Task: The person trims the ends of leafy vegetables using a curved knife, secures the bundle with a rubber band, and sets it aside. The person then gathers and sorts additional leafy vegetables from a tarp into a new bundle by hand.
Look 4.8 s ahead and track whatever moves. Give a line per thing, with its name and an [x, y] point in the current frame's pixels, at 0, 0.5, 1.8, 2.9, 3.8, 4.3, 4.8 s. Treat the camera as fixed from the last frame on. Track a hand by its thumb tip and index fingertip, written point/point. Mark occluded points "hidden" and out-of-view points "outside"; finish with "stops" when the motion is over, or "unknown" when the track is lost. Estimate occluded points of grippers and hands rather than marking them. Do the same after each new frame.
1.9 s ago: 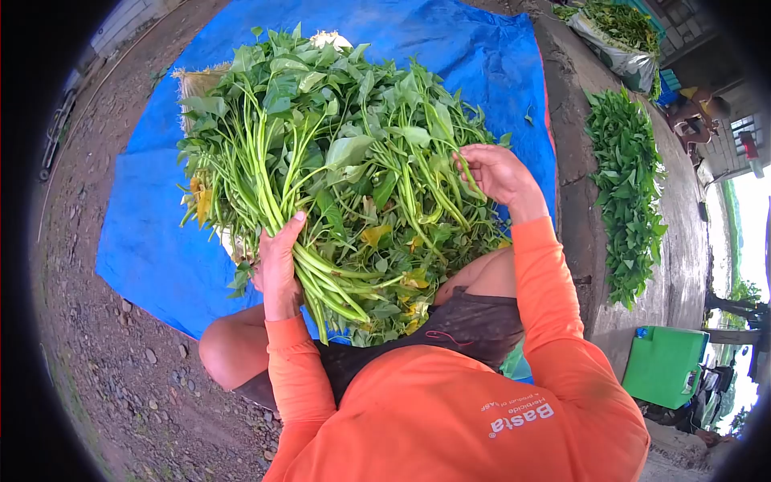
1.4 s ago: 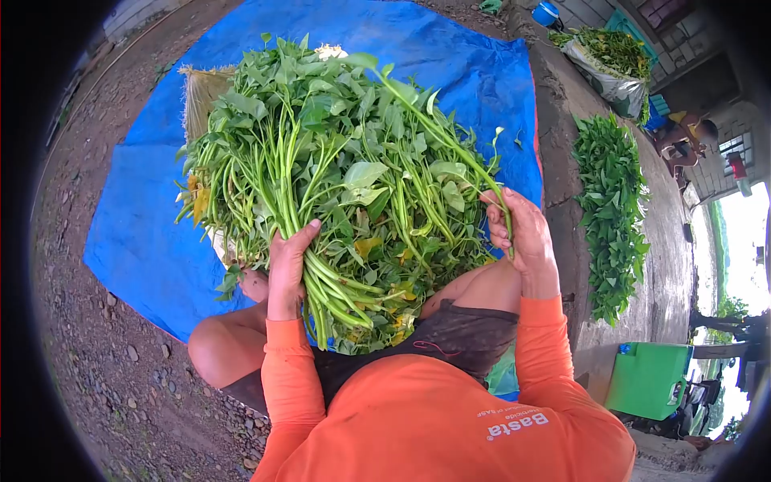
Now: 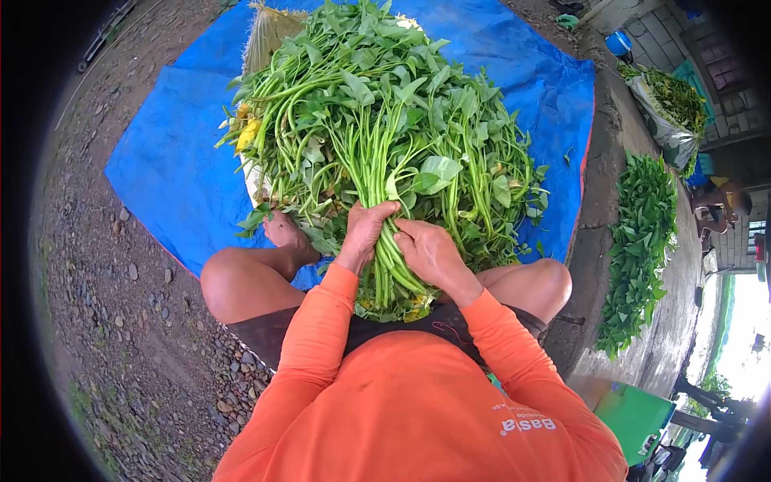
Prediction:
bundle of leafy green stems: [375, 187] [338, 153] [364, 166] [369, 175] [365, 178] [378, 179] [374, 181]
leafy green stem: hidden [482, 193] [485, 119] hidden hidden hidden hidden
leafy green stem: hidden hidden hidden hidden [515, 183] [400, 175] hidden
left hand: [397, 207]/[390, 196] [368, 174]/[358, 167] [391, 187]/[383, 185] [392, 199]/[390, 197] [387, 197]/[385, 197] [395, 201]/[391, 200] [396, 194]/[392, 193]
right hand: [401, 235]/[400, 228] [488, 200]/[494, 196] [484, 180]/[492, 170] [370, 268]/[397, 218] [519, 185]/[513, 174] [405, 206]/[401, 198] [407, 230]/[402, 232]

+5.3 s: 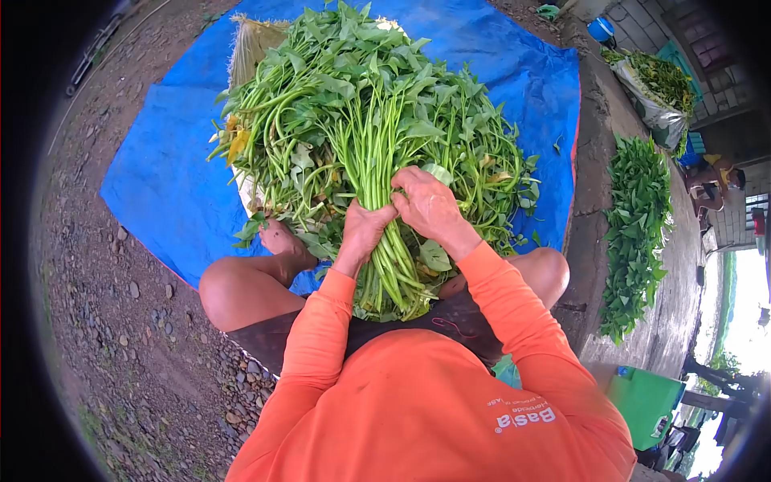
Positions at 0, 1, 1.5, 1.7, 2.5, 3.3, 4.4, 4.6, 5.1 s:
bundle of leafy green stems: [375, 181] [352, 167] [333, 164] [312, 161] [288, 162] [303, 159] [323, 161] [327, 162] [353, 171]
leafy green stem: hidden hidden hidden hidden hidden hidden [466, 182] [475, 156] [375, 175]
left hand: [396, 206]/[389, 191] [372, 190]/[375, 188] [357, 178]/[357, 181] [340, 172]/[343, 174] [300, 165]/[305, 170] [320, 170]/[329, 173] [345, 172]/[344, 177] [352, 180]/[351, 183] [373, 188]/[372, 185]
right hand: [399, 195]/[398, 185] [413, 224]/[415, 215] [451, 270]/[451, 270] [460, 253]/[458, 243] [393, 301]/[399, 303] [404, 241]/[394, 238] [467, 196]/[462, 193] [477, 199]/[473, 193] [402, 228]/[401, 220]

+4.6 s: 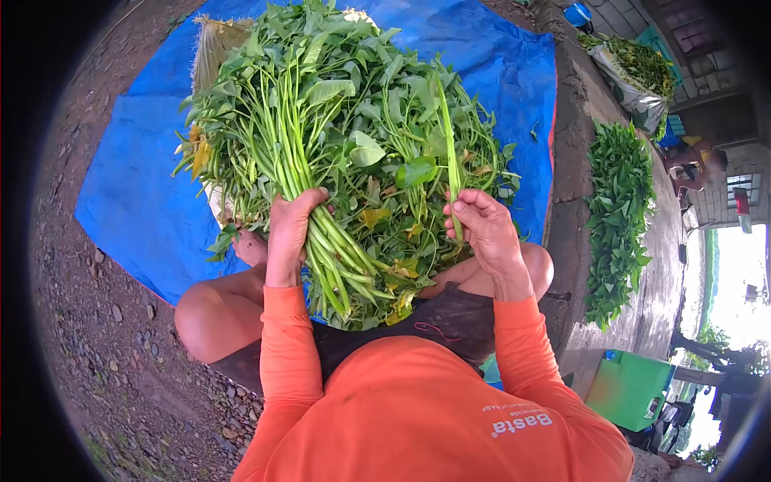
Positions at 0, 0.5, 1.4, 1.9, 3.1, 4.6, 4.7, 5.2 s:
bundle of leafy green stems: [293, 172] [321, 178] [323, 186] [292, 170] [265, 165] [296, 166] [297, 168] [310, 175]
leafy green stem: [452, 157] [345, 181] hidden hidden hidden hidden hidden hidden
leafy green stem: hidden hidden hidden hidden [464, 153] [502, 144] [502, 135] [468, 140]
large yellow-tipped leaf: [416, 174] [413, 174] [420, 173] [358, 293] hidden hidden hidden hidden
left hand: [320, 190]/[320, 193] [344, 196]/[343, 192] [351, 204]/[350, 204] [318, 185]/[323, 186] [294, 182]/[297, 182] [325, 193]/[326, 197] [326, 192]/[327, 196] [340, 198]/[336, 197]
right hand: [456, 202]/[451, 196] [377, 237]/[376, 227] [363, 238]/[360, 235] [387, 276]/[381, 266] [472, 164]/[486, 172] [540, 166]/[546, 162] [540, 159]/[543, 166] [491, 168]/[483, 166]

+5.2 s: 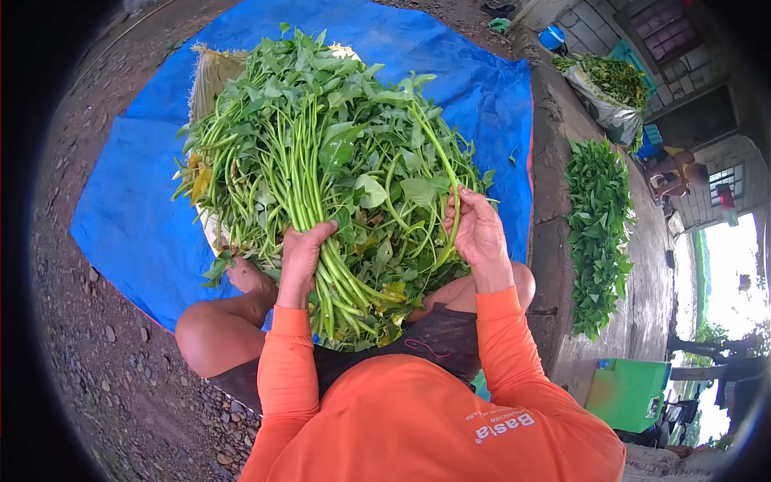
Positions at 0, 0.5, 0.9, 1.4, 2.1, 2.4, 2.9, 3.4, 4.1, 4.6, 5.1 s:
bundle of leafy green stems: [305, 202] [326, 212] [322, 210] [297, 206] [287, 198] [291, 193] [310, 199] [314, 203] [306, 198] [305, 198] [309, 214]
leafy green stem: [446, 166] [345, 198] hidden hidden hidden hidden hidden hidden hidden hidden hidden
leafy green stem: [389, 187] [389, 187] [389, 187] [389, 187] [421, 186] [497, 127] [351, 178] [328, 178] [363, 161] [394, 132] [335, 200]
left hand: [333, 223]/[329, 223] [351, 228]/[344, 225] [349, 224]/[346, 224] [325, 222]/[313, 214] [313, 218]/[303, 214] [317, 214]/[310, 210] [336, 218]/[333, 215] [344, 227]/[339, 213] [331, 218]/[315, 213] [330, 223]/[311, 221] [332, 230]/[327, 219]
right hand: [467, 191]/[460, 189] [356, 225]/[355, 224] [356, 234]/[355, 239] [371, 261]/[369, 260] [417, 175]/[415, 174] [532, 175]/[517, 163] [395, 275]/[389, 251] [337, 202]/[340, 190] [359, 182]/[366, 171] [394, 141]/[404, 127] [329, 196]/[336, 180]

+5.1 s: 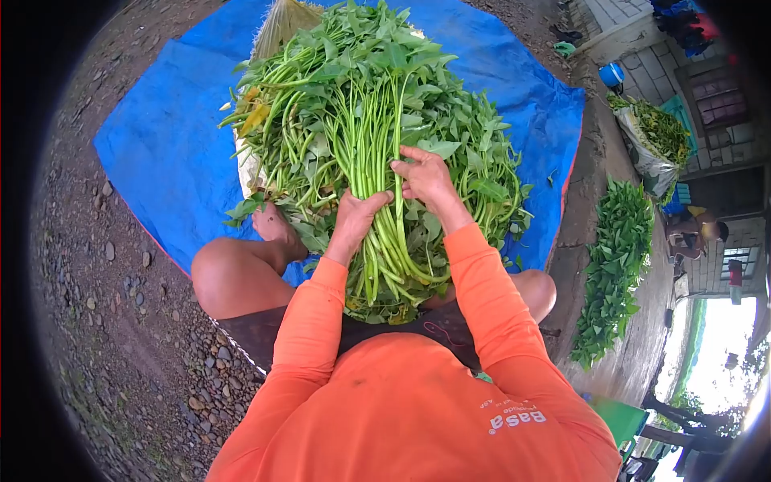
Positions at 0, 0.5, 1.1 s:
left hand: [388, 196]/[384, 185] [393, 201]/[390, 195] [389, 206]/[369, 198]
right hand: [394, 163]/[401, 150] [404, 177]/[415, 161] [386, 233]/[384, 232]

